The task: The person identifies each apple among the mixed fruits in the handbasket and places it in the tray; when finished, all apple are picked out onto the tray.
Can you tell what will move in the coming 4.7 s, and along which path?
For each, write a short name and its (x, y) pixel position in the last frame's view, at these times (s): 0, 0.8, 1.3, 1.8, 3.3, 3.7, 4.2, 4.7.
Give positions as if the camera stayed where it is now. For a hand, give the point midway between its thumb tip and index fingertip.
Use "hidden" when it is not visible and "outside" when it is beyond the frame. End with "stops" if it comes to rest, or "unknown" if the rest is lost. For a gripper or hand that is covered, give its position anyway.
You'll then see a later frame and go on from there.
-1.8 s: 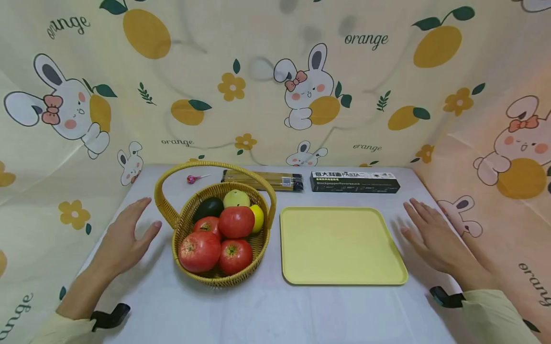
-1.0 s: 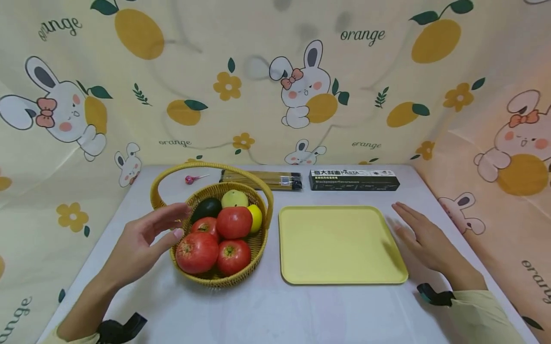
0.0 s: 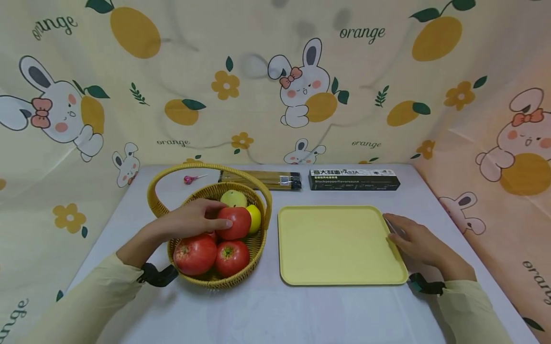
red apple: (233, 223) (226, 213) (222, 209) (272, 228) (358, 200) (353, 212) (351, 217) (351, 219)
left hand: (237, 218) (232, 207) (228, 205) (280, 225) (367, 198) (361, 210) (358, 215) (356, 213)

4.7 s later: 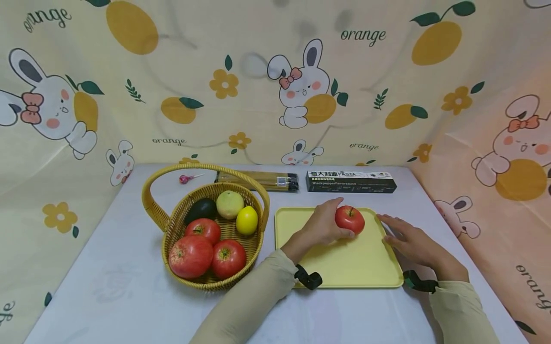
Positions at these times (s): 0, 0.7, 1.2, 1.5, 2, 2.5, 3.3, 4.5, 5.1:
red apple: (190, 257) (190, 257) (190, 257) (190, 257) (190, 257) (195, 258) (246, 251) (326, 221) (326, 220)
left hand: (353, 215) (372, 233) (287, 264) (221, 252) (203, 252) (207, 254) (256, 250) (337, 217) (336, 215)

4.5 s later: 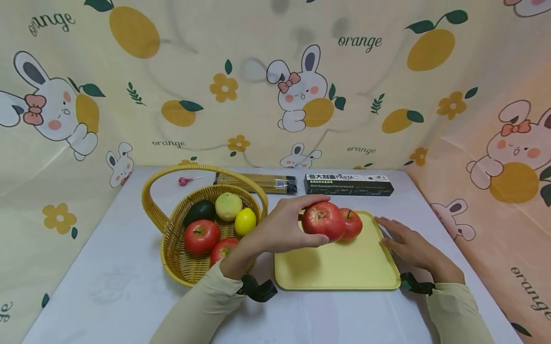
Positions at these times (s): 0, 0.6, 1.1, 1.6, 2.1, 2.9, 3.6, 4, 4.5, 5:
red apple: (323, 222) (324, 221) (314, 222) stops
left hand: (334, 219) (333, 216) (321, 216) (322, 218) (335, 213) (286, 255) (238, 251) (239, 255) (242, 256) (244, 257)

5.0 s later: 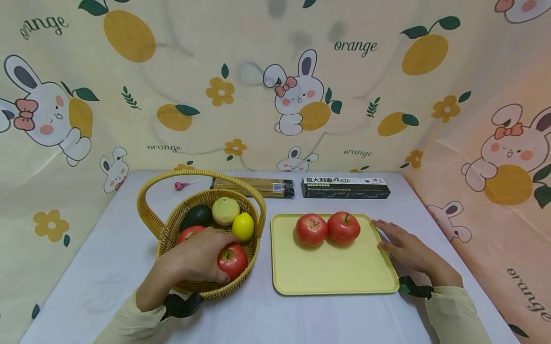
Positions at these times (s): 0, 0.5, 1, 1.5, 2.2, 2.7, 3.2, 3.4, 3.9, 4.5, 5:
red apple: (230, 261) (233, 244) (263, 246) (310, 254) (350, 256) (349, 260) (349, 263) stops
left hand: (241, 262) (246, 245) (273, 244) (323, 250) (361, 251) (360, 256) (359, 260) (357, 263) (340, 271) (241, 259) (200, 238)

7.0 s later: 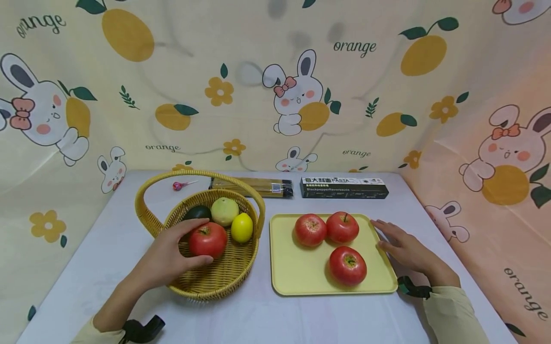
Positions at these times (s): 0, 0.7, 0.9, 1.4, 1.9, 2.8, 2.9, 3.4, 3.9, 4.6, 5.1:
red apple: (208, 242) (230, 254) (242, 259) (276, 269) (303, 265) (311, 264) stops
left hand: (216, 239) (238, 251) (250, 256) (285, 268) (312, 261) (321, 260) (322, 262) (323, 266) (321, 267) (274, 231) (137, 186)

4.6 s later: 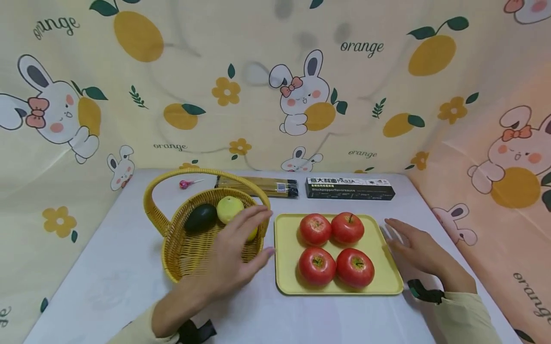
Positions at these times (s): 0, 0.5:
left hand: (278, 230) (146, 184)
right hand: (388, 232) (407, 198)

